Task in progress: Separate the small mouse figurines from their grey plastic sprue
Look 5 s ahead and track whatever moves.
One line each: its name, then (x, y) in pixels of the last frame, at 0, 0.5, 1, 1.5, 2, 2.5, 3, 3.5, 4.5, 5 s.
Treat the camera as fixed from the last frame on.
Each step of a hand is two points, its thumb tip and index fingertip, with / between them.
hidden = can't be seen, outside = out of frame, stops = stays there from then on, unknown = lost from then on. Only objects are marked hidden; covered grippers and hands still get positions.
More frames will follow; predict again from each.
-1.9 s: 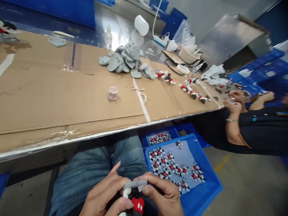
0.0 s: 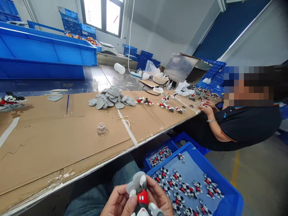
Mickey Mouse figurine with grey base: (142, 196) (151, 199) (145, 189) (137, 182) (140, 193) (135, 203) (134, 204) (137, 201) (132, 195) (133, 194)
right hand: (145, 189)/(141, 176) (145, 191)/(140, 194) (144, 187)/(140, 189) (148, 213)/(145, 196) (152, 213)/(144, 206) outside outside outside (147, 206)/(134, 202) (143, 204)/(132, 201)

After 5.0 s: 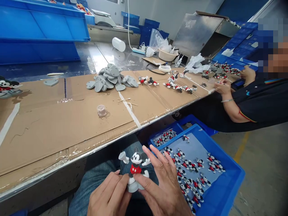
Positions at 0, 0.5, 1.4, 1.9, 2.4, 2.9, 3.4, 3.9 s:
Mickey Mouse figurine with grey base: (136, 170) (137, 161) (126, 177) (125, 179) (124, 177) (119, 169) (118, 166) (119, 171)
left hand: (125, 182)/(130, 177) (131, 174)/(129, 157) (123, 180)/(119, 165) (118, 179)/(116, 163) (123, 188)/(115, 167) (107, 174)/(105, 159) (102, 166)/(108, 156) (114, 180)/(110, 161)
right hand: (146, 179)/(135, 177) (142, 172)/(130, 167) (125, 175)/(119, 174) (126, 171)/(119, 170) (127, 172)/(125, 168) (128, 161)/(127, 143) (123, 164)/(127, 147) (125, 167)/(120, 154)

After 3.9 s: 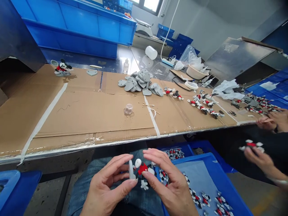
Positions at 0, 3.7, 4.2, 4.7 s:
Mickey Mouse figurine with grey base: (141, 171) hidden hidden (134, 144)

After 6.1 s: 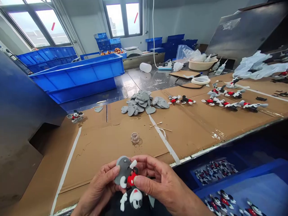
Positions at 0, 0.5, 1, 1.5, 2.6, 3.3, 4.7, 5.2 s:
Mickey Mouse figurine with grey base: (131, 181) (128, 168) (126, 152) (134, 148) (133, 153) (133, 197) outside outside
left hand: (122, 165)/(129, 165) (123, 150)/(122, 151) (126, 135)/(125, 138) (137, 136)/(131, 134) (128, 141)/(122, 134) (119, 208)/(123, 177) outside outside
right hand: (131, 179)/(128, 163) (132, 169)/(135, 160) (130, 161)/(126, 151) (141, 157)/(133, 145) (141, 163)/(138, 149) (135, 195)/(131, 182) outside unknown

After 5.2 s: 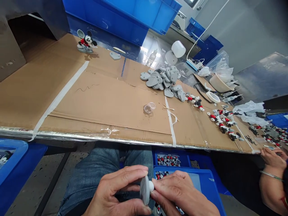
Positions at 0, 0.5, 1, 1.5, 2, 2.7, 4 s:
Mickey Mouse figurine with grey base: (150, 191) (147, 194) (145, 192) (148, 194) (150, 194) (154, 200) (148, 205)
left hand: (149, 208)/(147, 174) (149, 214)/(142, 178) (146, 202)/(140, 170) unknown

